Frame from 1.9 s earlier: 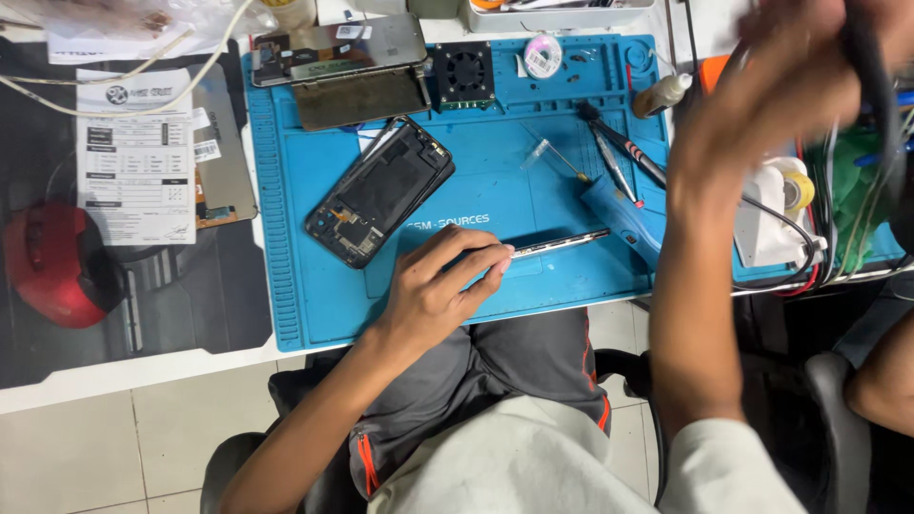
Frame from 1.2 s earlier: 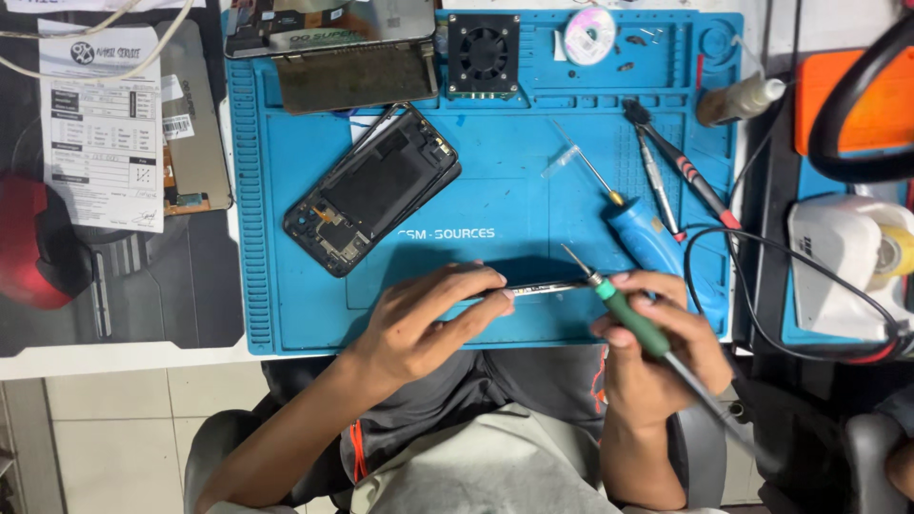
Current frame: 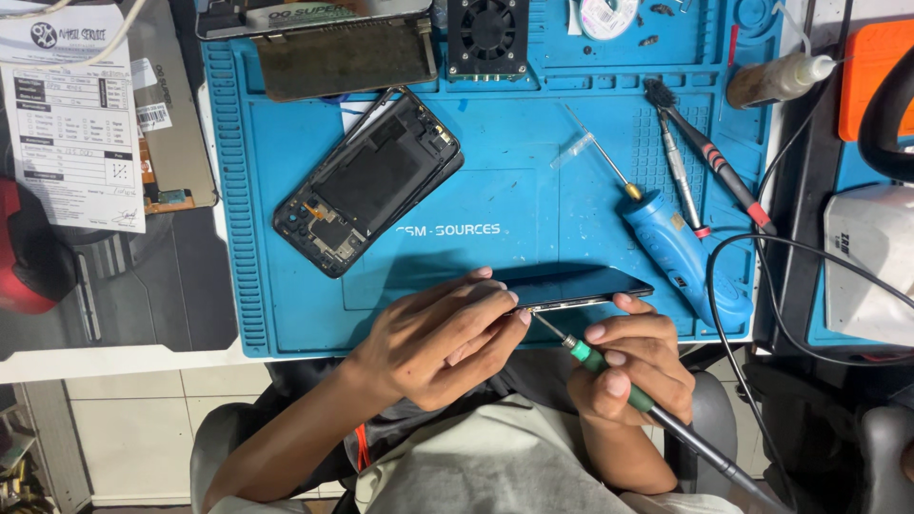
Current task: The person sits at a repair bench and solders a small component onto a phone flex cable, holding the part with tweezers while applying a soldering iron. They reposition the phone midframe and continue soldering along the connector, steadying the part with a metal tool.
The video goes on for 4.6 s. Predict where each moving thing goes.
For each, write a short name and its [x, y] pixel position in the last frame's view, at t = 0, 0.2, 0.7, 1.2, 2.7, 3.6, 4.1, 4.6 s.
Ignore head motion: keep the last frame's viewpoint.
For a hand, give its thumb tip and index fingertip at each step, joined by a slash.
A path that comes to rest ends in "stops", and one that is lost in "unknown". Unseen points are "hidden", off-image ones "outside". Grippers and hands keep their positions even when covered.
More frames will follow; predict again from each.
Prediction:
green-handled soldering iron: [638, 398] [636, 400] [628, 406] [626, 406] [626, 406] [619, 367] stops
black phone with exposed metal edge: [560, 291] [559, 292] [559, 291] [560, 291] [559, 290] [530, 300] stops
right hand: [621, 375]/[615, 359] [616, 376]/[607, 359] [612, 379]/[612, 359] [606, 378]/[610, 361] [606, 375]/[611, 360] [581, 353]/[614, 314] [579, 346]/[610, 311] [585, 350]/[612, 311]

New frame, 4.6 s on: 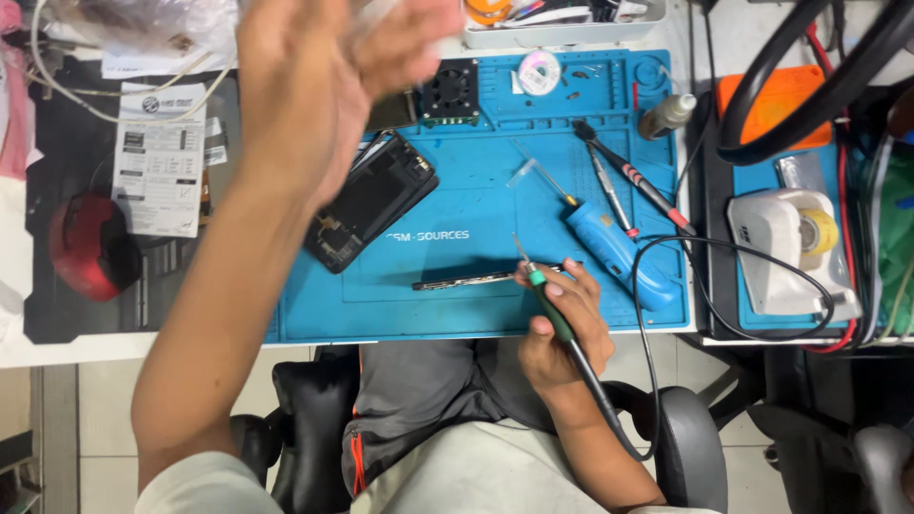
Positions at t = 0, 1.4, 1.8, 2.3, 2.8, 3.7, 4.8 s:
green-handled soldering iron: [561, 327] [597, 363] [598, 368] stops
black phone with exposed metal edge: [488, 278] [511, 276] stops
right hand: [532, 316]/[554, 286] [581, 359]/[587, 330] [578, 350]/[583, 338] stops

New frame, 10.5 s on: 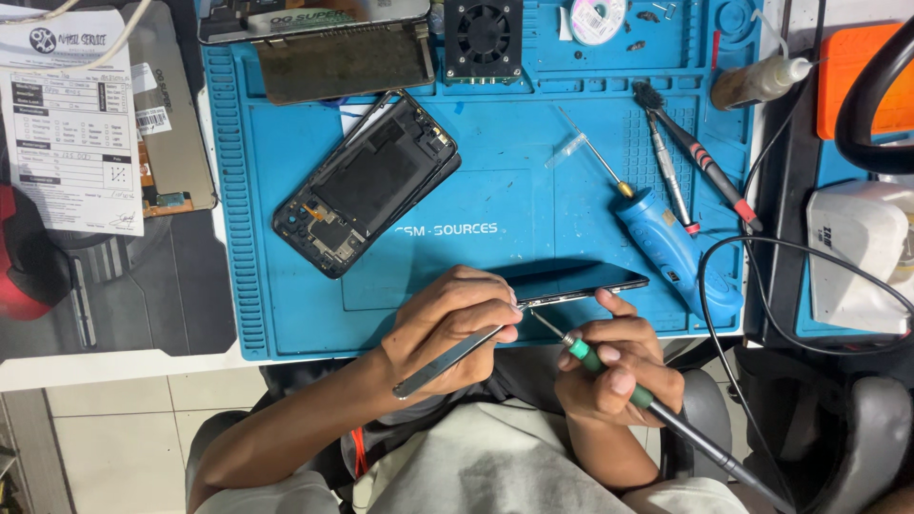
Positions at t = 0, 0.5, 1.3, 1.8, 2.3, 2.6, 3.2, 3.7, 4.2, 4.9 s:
green-handled soldering iron: [641, 397] [643, 392] [641, 394] [637, 396] [630, 400] [630, 401] [636, 400] [627, 403] stops
right hand: [627, 370]/[623, 354] [629, 360]/[628, 352] [626, 362]/[621, 350] [626, 364]/[620, 351] [620, 364]/[615, 354] [620, 365]/[615, 354] [624, 364]/[619, 354] [618, 370]/[612, 355] [613, 370]/[592, 357] [616, 368]/[611, 358]

